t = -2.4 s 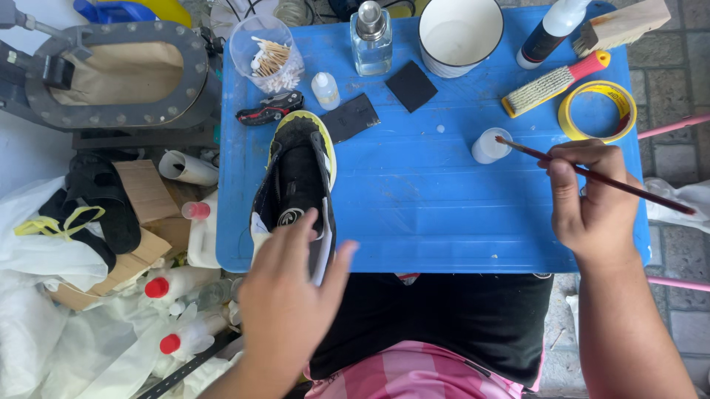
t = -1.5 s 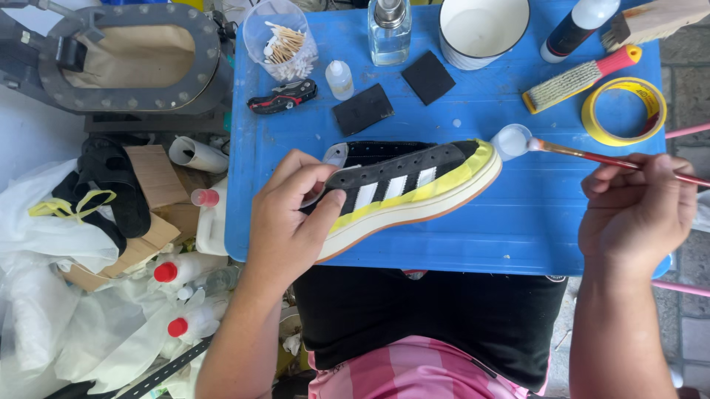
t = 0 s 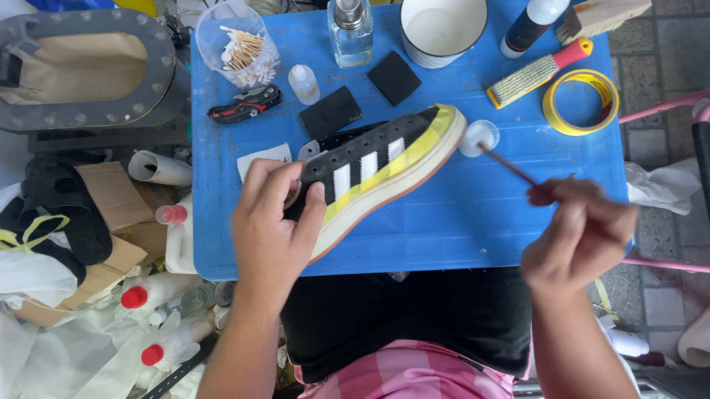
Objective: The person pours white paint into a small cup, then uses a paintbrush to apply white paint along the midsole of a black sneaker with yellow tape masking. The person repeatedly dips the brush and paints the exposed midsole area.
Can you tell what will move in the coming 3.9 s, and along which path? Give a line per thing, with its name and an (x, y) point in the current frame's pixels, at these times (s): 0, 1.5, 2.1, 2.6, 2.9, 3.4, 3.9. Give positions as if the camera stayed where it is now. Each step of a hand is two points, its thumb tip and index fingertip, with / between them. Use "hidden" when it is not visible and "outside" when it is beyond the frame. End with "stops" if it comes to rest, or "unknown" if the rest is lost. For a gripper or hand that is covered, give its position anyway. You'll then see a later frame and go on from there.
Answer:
red-handled paintbrush: (549, 194) (516, 214) (466, 249) (488, 256) (454, 277) (452, 270) (483, 242)
left hand: (319, 186)/(304, 170) (350, 186)/(315, 179) (347, 183)/(311, 174) stops
right hand: (573, 195)/(569, 198) (505, 208)/(512, 196) (451, 233)/(459, 221) (468, 236)/(474, 226) (440, 259)/(447, 245) (436, 258)/(443, 244) (483, 251)/(496, 235)

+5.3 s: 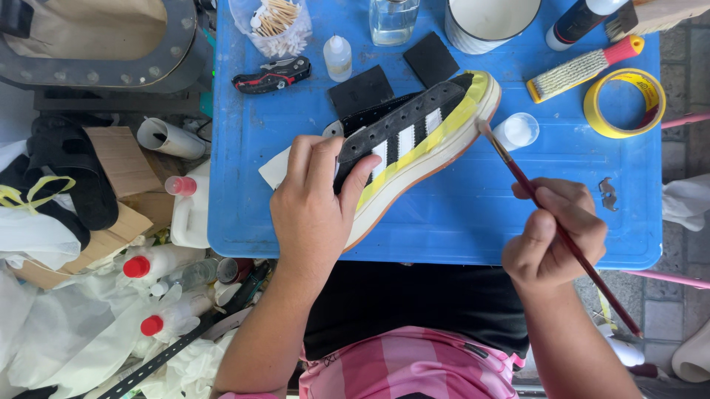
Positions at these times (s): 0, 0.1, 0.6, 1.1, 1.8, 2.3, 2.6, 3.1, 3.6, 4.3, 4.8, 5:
black sneaker with white stripes and yellow masking tape: (396, 149) (396, 148) (381, 149) (395, 169) (401, 166) (400, 165) (398, 164) (399, 165) (398, 162) stops
red-handled paintbrush: (559, 227) (571, 218) (487, 257) (628, 177) (635, 152) (553, 173) (551, 222) (528, 209) (523, 237) (540, 223) (523, 254) (536, 253)
left hand: (377, 161)/(342, 144) (377, 161)/(342, 146) (371, 163)/(336, 157) (378, 179)/(346, 176) (399, 186)/(367, 187) (402, 188)/(371, 182) (401, 187)/(370, 181) (402, 189)/(371, 181) (402, 188)/(371, 180) (398, 187)/(370, 179) stops
right hand: (545, 208)/(559, 195) (549, 198)/(563, 185) (467, 242)/(477, 226) (602, 164)/(595, 171) (638, 143)/(620, 153) (548, 169)/(537, 163) (521, 201)/(525, 192) (503, 195)/(506, 186) (495, 214)/(497, 207) (530, 214)/(519, 220) (503, 235)/(498, 228) (510, 243)/(503, 232)

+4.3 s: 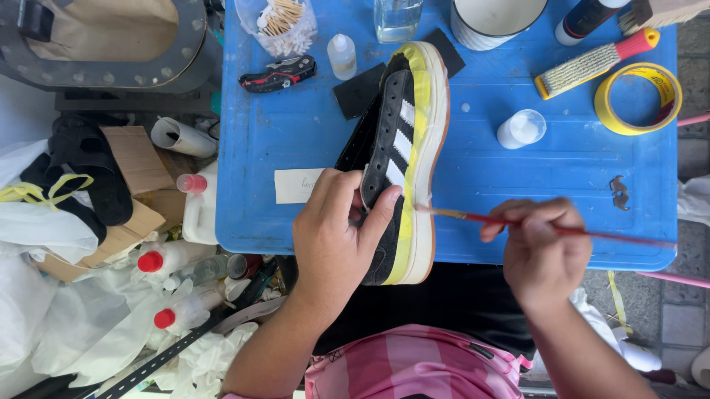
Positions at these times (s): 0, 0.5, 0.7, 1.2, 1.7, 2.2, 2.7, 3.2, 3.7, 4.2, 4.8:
red-handled paintbrush: (546, 227) (527, 260) (540, 259) (557, 246) (553, 248) (555, 256) (534, 268) (555, 250) (544, 284) (643, 171) (641, 152)
right hand: (536, 218)/(524, 224) (506, 240)/(501, 232) (514, 248)/(507, 236) (512, 233)/(505, 225) (505, 240)/(496, 230) (506, 245)/(497, 235) (496, 258)/(488, 253) (523, 240)/(513, 229) (512, 268)/(508, 257) (608, 155)/(606, 151) (644, 143)/(620, 155)

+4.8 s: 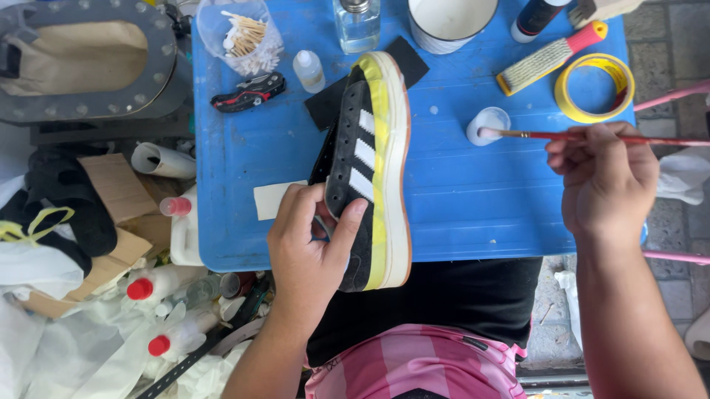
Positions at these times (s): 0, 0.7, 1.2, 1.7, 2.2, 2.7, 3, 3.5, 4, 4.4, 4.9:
red-handled paintbrush: (599, 139) (516, 207) (514, 228) (491, 189) (500, 191) (495, 199) (517, 232) (515, 274) (520, 276) (523, 320) (526, 279)
right hand: (601, 130)/(581, 144) (502, 208)/(492, 206) (485, 215)/(486, 207) (503, 179)/(484, 193) (513, 184)/(495, 195) (506, 183)/(486, 202) (499, 224)/(491, 215) (481, 254)/(476, 244) (487, 260)/(484, 246) (487, 304)/(483, 286) (504, 270)/(495, 259)

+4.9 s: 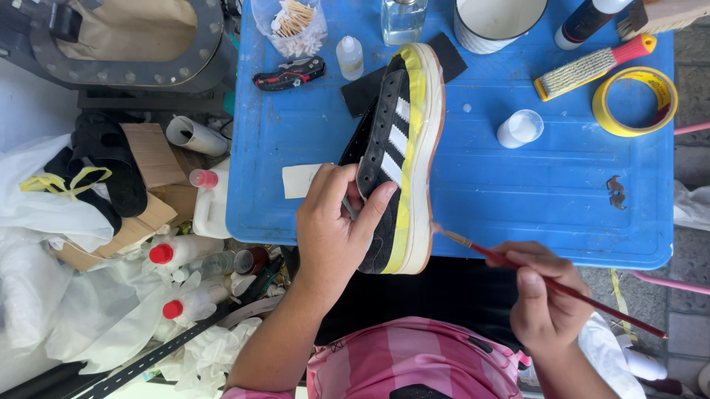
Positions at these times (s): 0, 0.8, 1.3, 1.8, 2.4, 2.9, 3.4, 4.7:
red-handled paintbrush: (549, 283) (536, 320) (530, 318) (637, 164) (621, 167) (556, 256) (533, 243) (536, 302)
right hand: (527, 271)/(518, 259) (500, 296)/(501, 283) (485, 296)/(489, 282) (607, 141)/(602, 154) (636, 157)/(611, 175) (521, 248)/(512, 239) (514, 241)/(506, 233) (514, 290)/(513, 276)

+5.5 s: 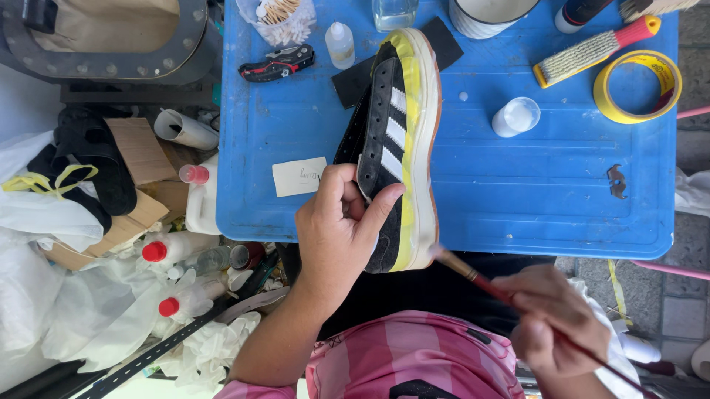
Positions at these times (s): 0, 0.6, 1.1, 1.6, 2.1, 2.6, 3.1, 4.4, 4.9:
black sneaker with white stripes and yellow masking tape: (393, 152) (394, 154) (343, 175) (336, 180) (347, 171) (348, 172) (374, 164) (357, 168) (357, 168)
red-handled paintbrush: (546, 324) (517, 338) (645, 186) (639, 131) (637, 123) (640, 137) (621, 183) (592, 212) (589, 212)
left hand: (398, 187)/(363, 183) (400, 187)/(363, 185) (355, 198)/(329, 229) (370, 171)/(345, 200) (405, 163)/(367, 184) (394, 291)/(366, 257) (426, 249)/(393, 216) (437, 244)/(405, 224) (437, 242)/(406, 219)
right hand: (523, 313)/(522, 295) (497, 322)/(499, 306) (658, 185)/(641, 191) (599, 114)/(600, 128) (653, 113)/(638, 128) (660, 131)/(637, 145) (635, 176)/(609, 195) (575, 199)/(563, 202) (568, 207)/(557, 203)

